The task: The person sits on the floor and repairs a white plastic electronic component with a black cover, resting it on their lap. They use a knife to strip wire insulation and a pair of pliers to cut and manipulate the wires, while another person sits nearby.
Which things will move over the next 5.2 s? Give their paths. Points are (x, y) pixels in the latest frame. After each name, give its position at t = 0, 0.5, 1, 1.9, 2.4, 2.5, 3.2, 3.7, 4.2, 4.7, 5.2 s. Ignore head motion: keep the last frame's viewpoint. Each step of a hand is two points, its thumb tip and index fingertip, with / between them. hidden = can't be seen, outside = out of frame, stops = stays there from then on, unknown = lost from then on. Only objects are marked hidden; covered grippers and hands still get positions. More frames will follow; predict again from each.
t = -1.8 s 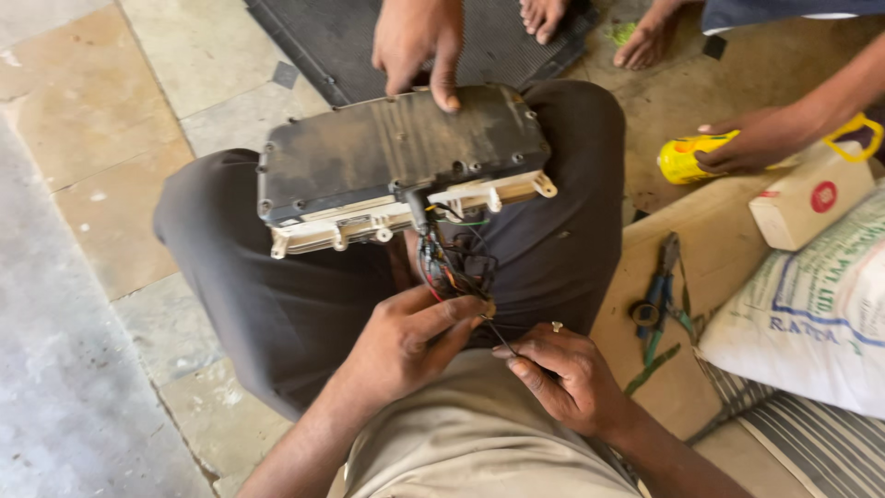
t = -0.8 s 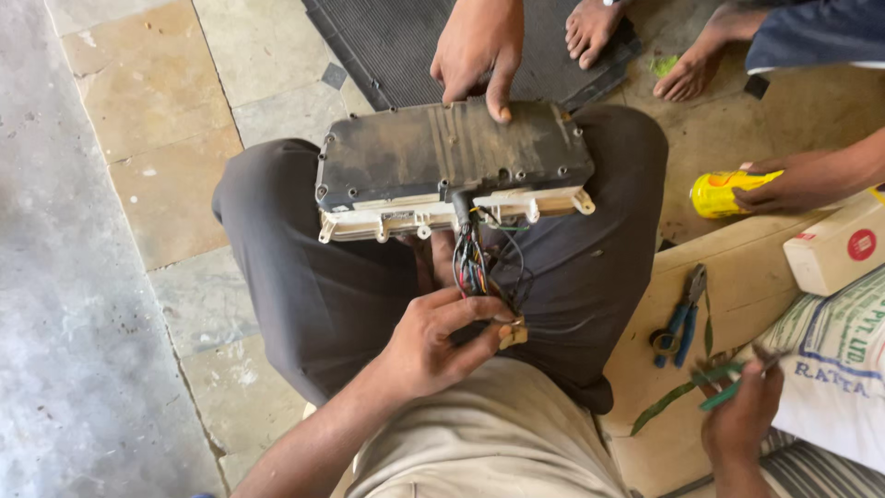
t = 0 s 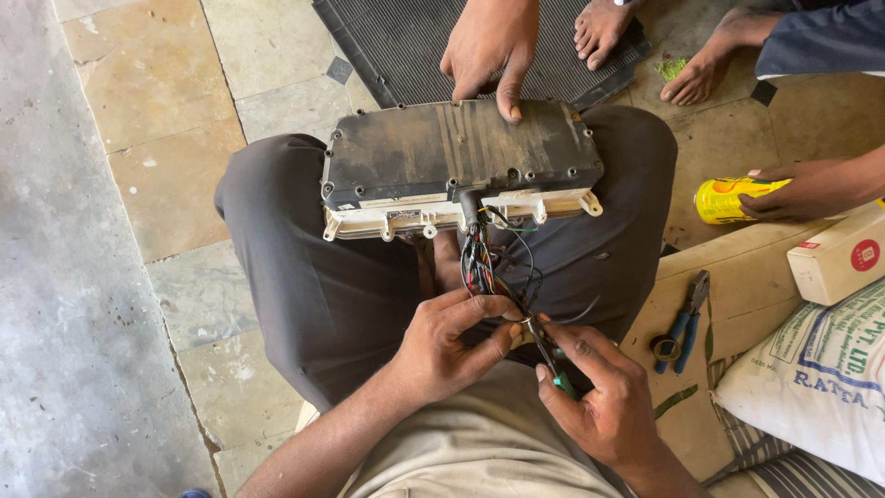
green-handled wire cutters: (549, 357) (583, 341) (544, 345) (565, 327) (561, 326) (561, 325) (741, 288) (620, 322) stops
multicolored wire bundle with connector: (484, 267) (484, 267) (478, 262) (485, 235) (484, 236) (486, 236) (489, 244) (488, 272) (493, 279) stops
left hand: (516, 336)/(511, 311) (498, 339)/(504, 316) (458, 331)/(453, 319) (529, 318)/(543, 286) (536, 323)/(535, 294) (536, 322)/(535, 295) (510, 345)/(497, 281) (482, 322)/(473, 291) (502, 334)/(506, 310) (514, 324)/(509, 311) (508, 325)/(497, 312)
right hand: (544, 371)/(548, 321) (569, 354)/(580, 302) (532, 351)/(543, 295) (543, 336)/(555, 281) (553, 364)/(536, 313) (552, 363)/(540, 309) (697, 297)/(737, 272) (651, 283)/(691, 256) (524, 311)/(530, 296) (533, 324)/(540, 313) (526, 323)/(525, 317)

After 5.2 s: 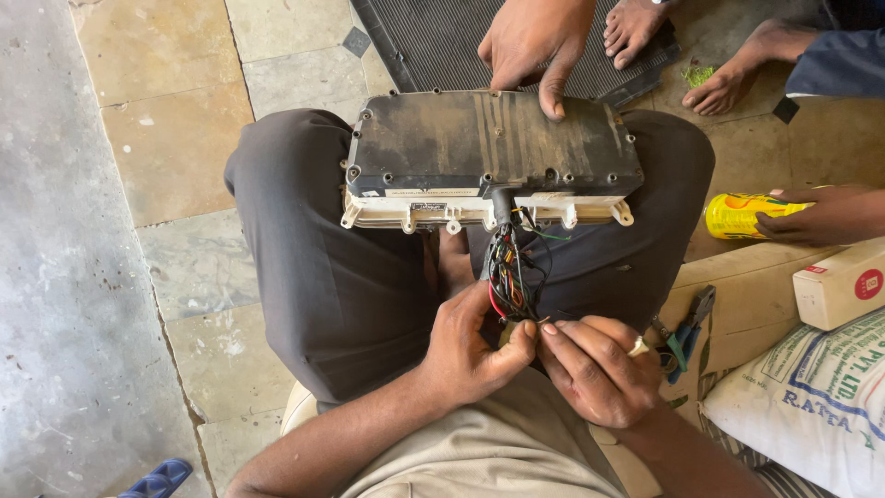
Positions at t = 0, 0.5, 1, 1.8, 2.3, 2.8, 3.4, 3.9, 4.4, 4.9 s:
left hand: (526, 327)/(515, 313) (528, 326)/(520, 307) (526, 319)/(522, 301) (519, 313)/(537, 302) (548, 314)/(565, 311) (525, 309)/(534, 278) stops
right hand: (545, 327)/(547, 321) (547, 322)/(579, 311) (564, 313)/(574, 300) (553, 322)/(562, 315) (587, 323)/(589, 313) (565, 311)/(547, 311) (542, 317)/(548, 308) (546, 307)/(551, 297) (543, 315)/(557, 303) (544, 317)/(560, 301)

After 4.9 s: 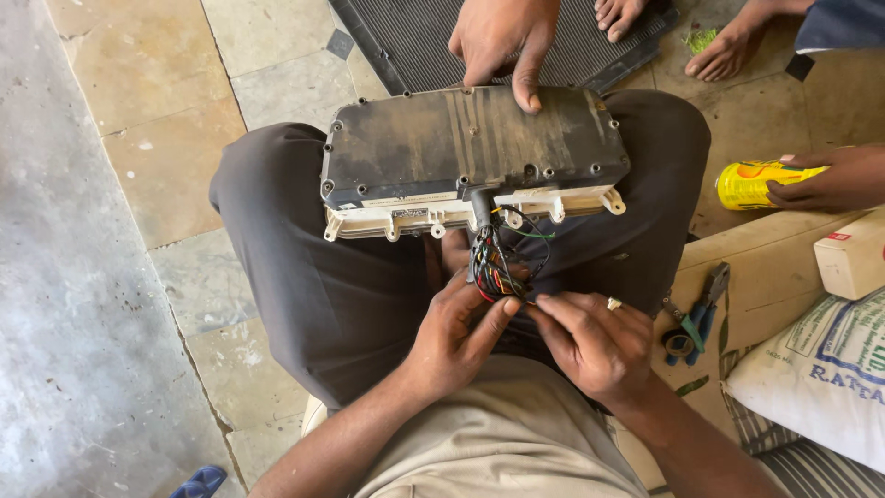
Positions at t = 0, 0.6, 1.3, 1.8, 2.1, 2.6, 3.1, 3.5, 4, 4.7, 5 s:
multicolored wire bundle with connector: (495, 264) (499, 268) (508, 281) (503, 278) (501, 270) (499, 261) (507, 263) (510, 259) (519, 255) stops
left hand: (514, 305)/(520, 278) (513, 311)/(520, 287) (504, 316)/(540, 308) (505, 348)/(488, 320) (529, 337)/(520, 313) (509, 305)/(520, 284) (524, 331)/(539, 296) (529, 344)/(554, 284) (534, 357)/(555, 279) (541, 351)/(555, 277) (529, 339)/(553, 282)
right hand: (538, 314)/(553, 298) (539, 306)/(544, 295) (566, 349)/(562, 339) (544, 319)/(556, 313) (554, 295)/(562, 291) (541, 288)/(531, 286) (540, 316)/(546, 307) (563, 303)/(556, 309) (574, 295)/(577, 285) (572, 294)/(583, 285) (560, 297)/(563, 297)

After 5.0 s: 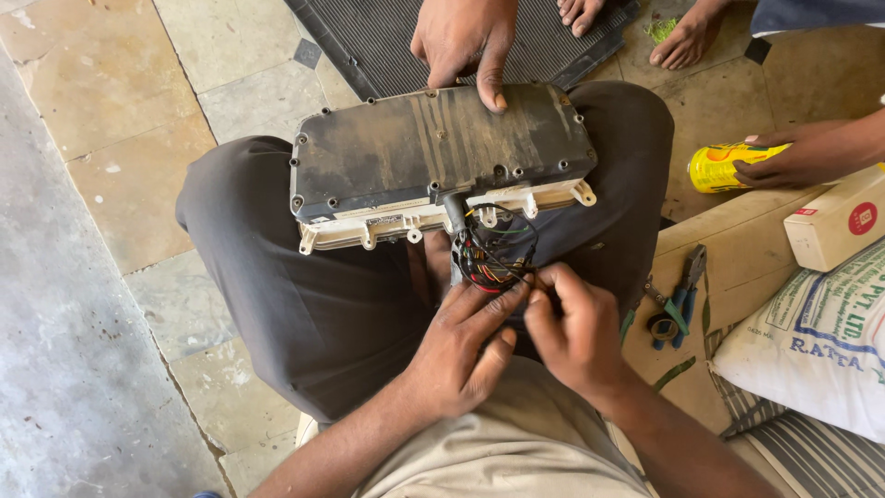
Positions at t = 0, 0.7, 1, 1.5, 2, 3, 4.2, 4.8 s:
black electrical tape roll: (662, 326) (662, 326) (662, 326) (666, 332) (692, 276) (418, 217) (453, 123) (452, 67)
multicolored wire bundle with connector: (487, 257) (477, 270) (469, 267) (475, 273) (483, 285) stops
strip of black tape: hidden hidden hidden hidden hidden hidden (348, 116) (389, 95)
left hand: (505, 339)/(524, 280) (505, 329)/(493, 316) (489, 320)/(483, 311) (499, 351)/(482, 314) (414, 321)/(405, 313) (395, 208)/(383, 188) (266, 104)/(256, 95) (365, 70)/(398, 89)
right hand: (535, 294)/(539, 293) (511, 310)/(508, 301) (575, 303)/(577, 298) (652, 346)/(671, 330) (679, 295)/(690, 290) (453, 247)/(444, 226) (440, 136)/(429, 124) (413, 107)/outside

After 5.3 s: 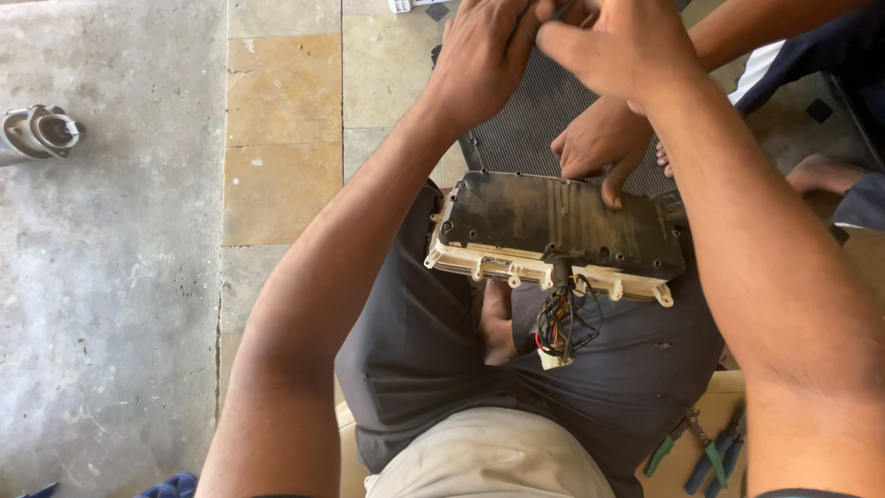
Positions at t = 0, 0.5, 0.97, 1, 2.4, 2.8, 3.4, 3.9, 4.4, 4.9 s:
black electrical tape roll: (610, 205) (654, 253) (766, 393) (752, 410) (774, 416) stops
strip of black tape: hidden hidden hidden hidden hidden (599, 373) (570, 369) (558, 377) (554, 381) (559, 374)
right hand: (547, 33)/(550, 12) (639, 146)/(637, 151) (774, 387)/(784, 389) (762, 401)/(771, 402) (517, 418)/(543, 403) (600, 384)/(600, 374) (576, 383)/(580, 372) (569, 391)/(571, 378) (559, 389)/(571, 371) (557, 385)/(579, 362)

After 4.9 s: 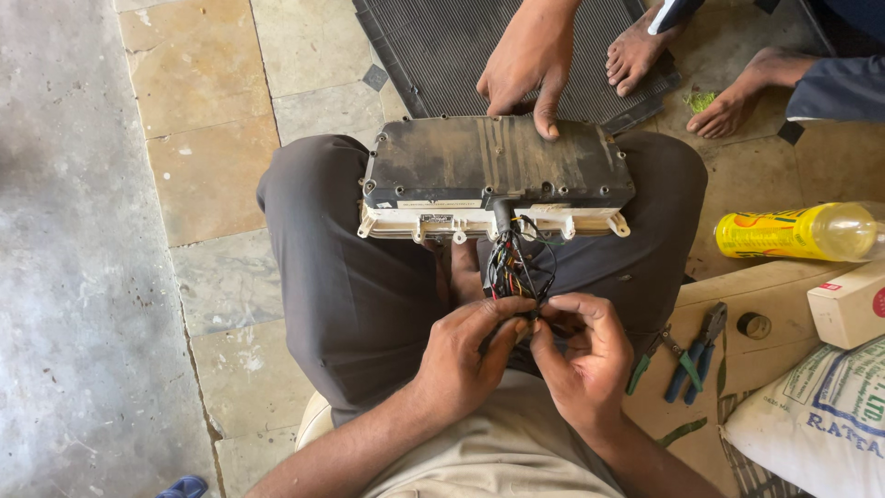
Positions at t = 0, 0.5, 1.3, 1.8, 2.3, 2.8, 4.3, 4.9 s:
multicolored wire bundle with connector: (516, 271) (513, 273) (506, 271) (503, 273) (503, 276) (507, 282) (509, 300) (504, 294)
strip of black tape: (532, 318) (531, 325) (513, 321) (512, 325) (505, 325) (514, 322) hidden hidden
left hand: (520, 325)/(526, 302) (517, 336)/(528, 308) (498, 333)/(503, 303) (500, 334)/(498, 317) (491, 334)/(486, 323) (504, 341)/(495, 324) (502, 363)/(499, 349) (503, 361)/(497, 345)
right hand: (535, 330)/(553, 303) (535, 337)/(558, 306) (524, 338)/(540, 301) (524, 337)/(536, 306) (516, 329)/(526, 314) (519, 334)/(523, 318) (516, 366)/(531, 364) (545, 355)/(536, 344)

